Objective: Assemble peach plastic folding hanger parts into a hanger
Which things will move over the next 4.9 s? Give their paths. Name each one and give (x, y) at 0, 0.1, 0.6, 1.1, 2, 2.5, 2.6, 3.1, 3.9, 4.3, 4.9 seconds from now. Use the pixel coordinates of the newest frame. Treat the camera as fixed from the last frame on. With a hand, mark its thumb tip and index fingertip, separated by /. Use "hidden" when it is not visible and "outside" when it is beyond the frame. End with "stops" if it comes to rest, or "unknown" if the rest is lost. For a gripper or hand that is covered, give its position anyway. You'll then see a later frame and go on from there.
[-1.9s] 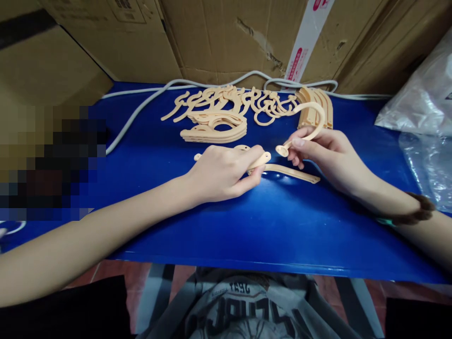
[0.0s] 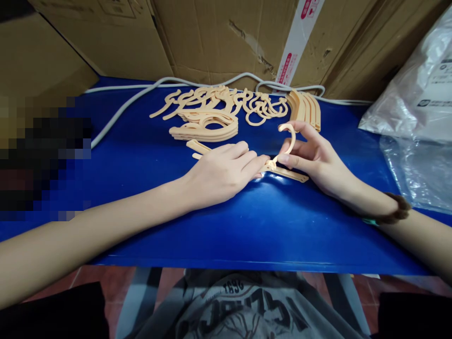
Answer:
peach plastic hanger hook: (291, 143) (294, 144) (298, 141) (301, 131) (256, 113) (261, 133) (262, 135) (263, 138) (261, 134) (266, 134) (271, 143)
peach curved hanger arm: (230, 157) (230, 158) (231, 156) (230, 145) (227, 174) (225, 188) (224, 189) (222, 189) (222, 191) (232, 184) (215, 178)
peach curved hanger arm: (284, 173) (284, 173) (284, 173) (284, 173) (302, 186) (282, 173) (279, 173) (280, 170) (276, 177) (276, 180) (279, 183)
left hand: (264, 170)/(262, 156) (263, 168)/(261, 157) (260, 164)/(257, 159) (253, 153)/(267, 141) (258, 142)/(252, 147) (261, 152)/(268, 149) (263, 153)/(271, 152) (263, 157)/(271, 155) (272, 159)/(267, 160) (262, 158)/(265, 173) (254, 170)/(255, 184)
right hand: (274, 161)/(278, 130) (274, 160)/(278, 129) (281, 153)/(277, 115) (273, 158)/(275, 109) (292, 182)/(271, 176) (271, 171)/(272, 171) (270, 172)/(270, 170) (270, 168)/(268, 163) (267, 176)/(261, 172) (265, 179)/(261, 186) (264, 181)/(260, 182)

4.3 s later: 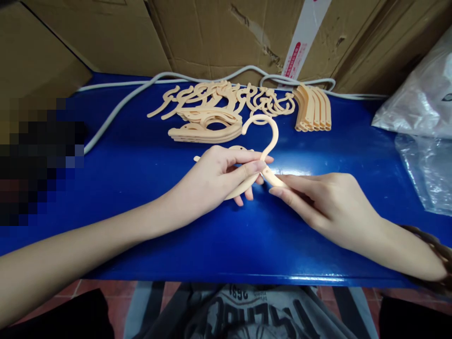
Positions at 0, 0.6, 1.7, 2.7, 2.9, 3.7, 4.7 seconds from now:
peach plastic hanger hook: (273, 136) (279, 145) (270, 125) (279, 151) (280, 150) (282, 150) (291, 144)
peach curved hanger arm: (237, 191) (218, 184) (230, 167) (278, 181) (280, 179) (273, 179) (277, 184)
peach curved hanger arm: (284, 186) (287, 188) (280, 127) (279, 142) (280, 142) (285, 146) (301, 139)
peach notched hanger extension: (227, 153) (227, 153) (227, 153) (227, 153) (227, 153) (235, 153) (244, 160)
left hand: (270, 163)/(273, 180) (261, 176)/(261, 190) (262, 173)/(261, 157) (262, 179)/(257, 174) (258, 174)/(260, 174) (238, 154)/(240, 150) (251, 156)/(249, 157)
right hand: (273, 186)/(267, 192) (271, 187)/(266, 187) (280, 171)/(267, 148) (295, 154)/(279, 155) (300, 149)/(285, 151) (266, 191)/(258, 172) (272, 186)/(263, 181)

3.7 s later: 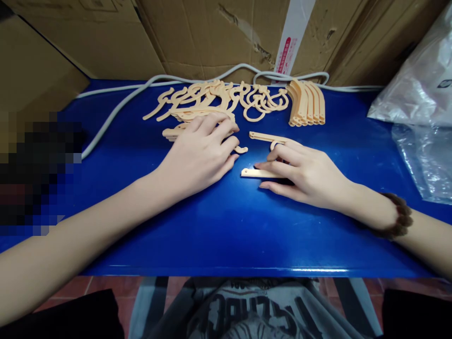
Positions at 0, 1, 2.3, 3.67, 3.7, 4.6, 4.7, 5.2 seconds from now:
peach plastic hanger hook: (275, 144) (285, 138) (290, 132) (279, 145) (280, 145) (279, 136) (299, 119) (297, 124)
peach curved hanger arm: (268, 173) (272, 178) (275, 166) (271, 173) (271, 174) (284, 184) (291, 191) (294, 208)
peach curved hanger arm: (279, 140) (294, 132) (296, 123) (286, 139) (286, 140) (284, 129) (312, 115) (317, 124)
peach notched hanger extension: (230, 150) (237, 155) (234, 162) (237, 178) (237, 179) (239, 198) (240, 209) (231, 233)
left hand: (232, 150)/(235, 147) (243, 151)/(243, 152) (246, 158)/(237, 168) (251, 173)/(230, 175) (250, 174)/(230, 175) (258, 194)/(224, 192) (260, 207)/(227, 201) (241, 216)/(225, 220)
right hand: (262, 185)/(254, 167) (267, 181)/(259, 176) (271, 168)/(258, 155) (270, 177)/(253, 168) (270, 177)/(253, 168) (273, 196)/(273, 171) (274, 197)/(279, 167) (294, 131)/(295, 129)

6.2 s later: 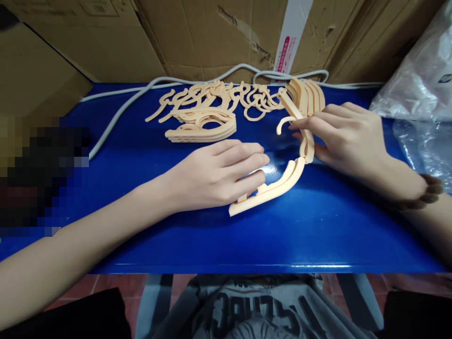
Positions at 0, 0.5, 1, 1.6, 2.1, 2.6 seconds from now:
peach plastic hanger hook: (288, 120) (288, 119) (286, 121) (265, 166) (257, 178) (246, 175)
peach curved hanger arm: (273, 193) (272, 193) (273, 186) (251, 186) (243, 167) (236, 158)
peach curved hanger arm: (297, 115) (296, 112) (294, 112) (276, 171) (257, 191) (253, 191)
peach notched hanger extension: (265, 188) (261, 192) (260, 188) (254, 163) (257, 168) (252, 157)
left hand: (259, 177)/(254, 178) (258, 173)/(252, 180) (261, 195)/(250, 185) (254, 163)/(248, 160) (255, 165)/(247, 166) (241, 152)/(241, 156)
right hand: (293, 134)/(292, 128) (293, 133)/(290, 127) (301, 128)/(286, 126) (278, 175)/(268, 169) (263, 189)/(276, 177) (263, 194)/(272, 187)

